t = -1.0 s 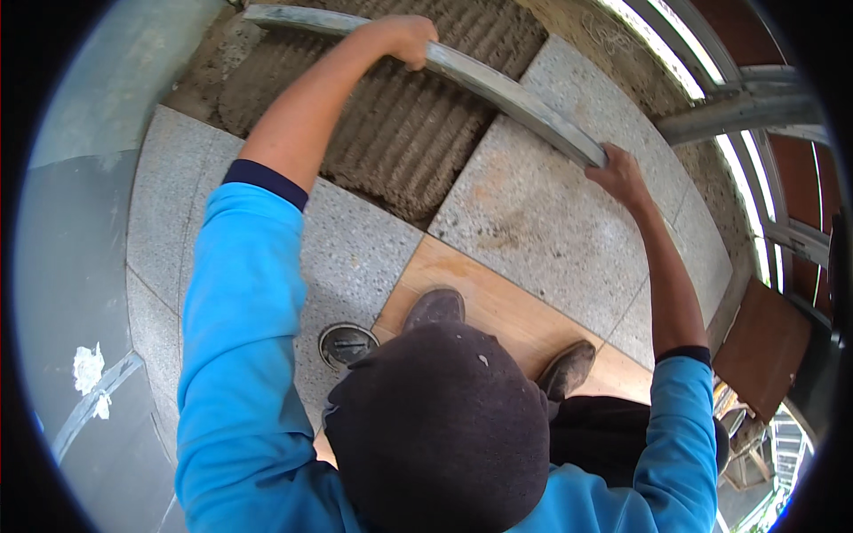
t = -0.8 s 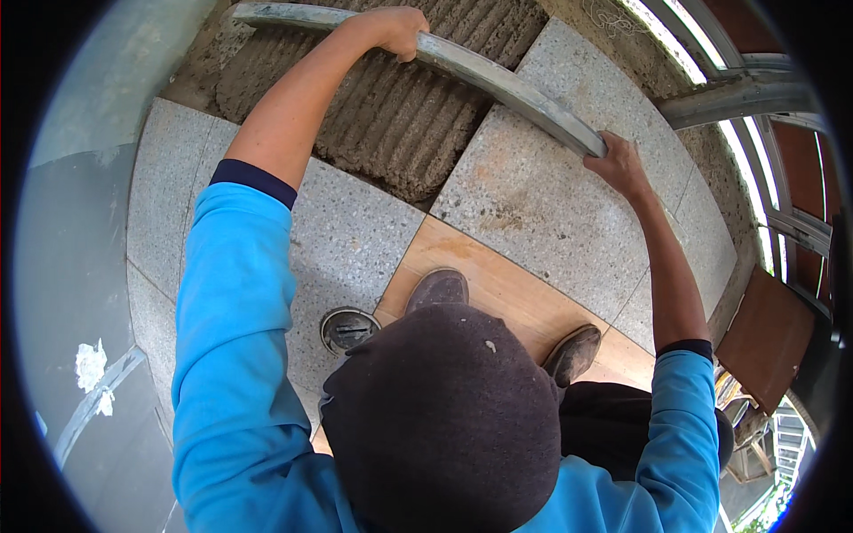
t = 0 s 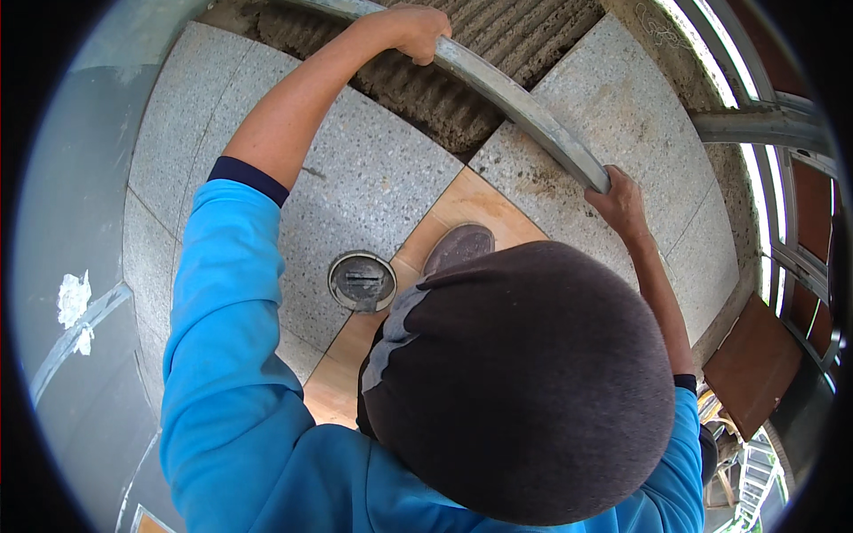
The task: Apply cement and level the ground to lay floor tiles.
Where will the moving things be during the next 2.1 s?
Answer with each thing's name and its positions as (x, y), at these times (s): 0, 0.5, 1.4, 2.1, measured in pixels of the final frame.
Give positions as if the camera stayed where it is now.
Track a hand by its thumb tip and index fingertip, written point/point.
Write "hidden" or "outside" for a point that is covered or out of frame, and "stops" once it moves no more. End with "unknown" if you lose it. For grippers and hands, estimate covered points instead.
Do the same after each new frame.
long metal straightedge: (460, 61) (434, 87) (429, 76) (422, 100)
left hand: (420, 53)/(427, 44) (395, 77)/(403, 71) (389, 74)/(401, 64) (382, 95)/(399, 83)
right hand: (593, 191)/(601, 180) (571, 217)/(580, 206) (570, 221)/(580, 212) (558, 233)/(571, 222)

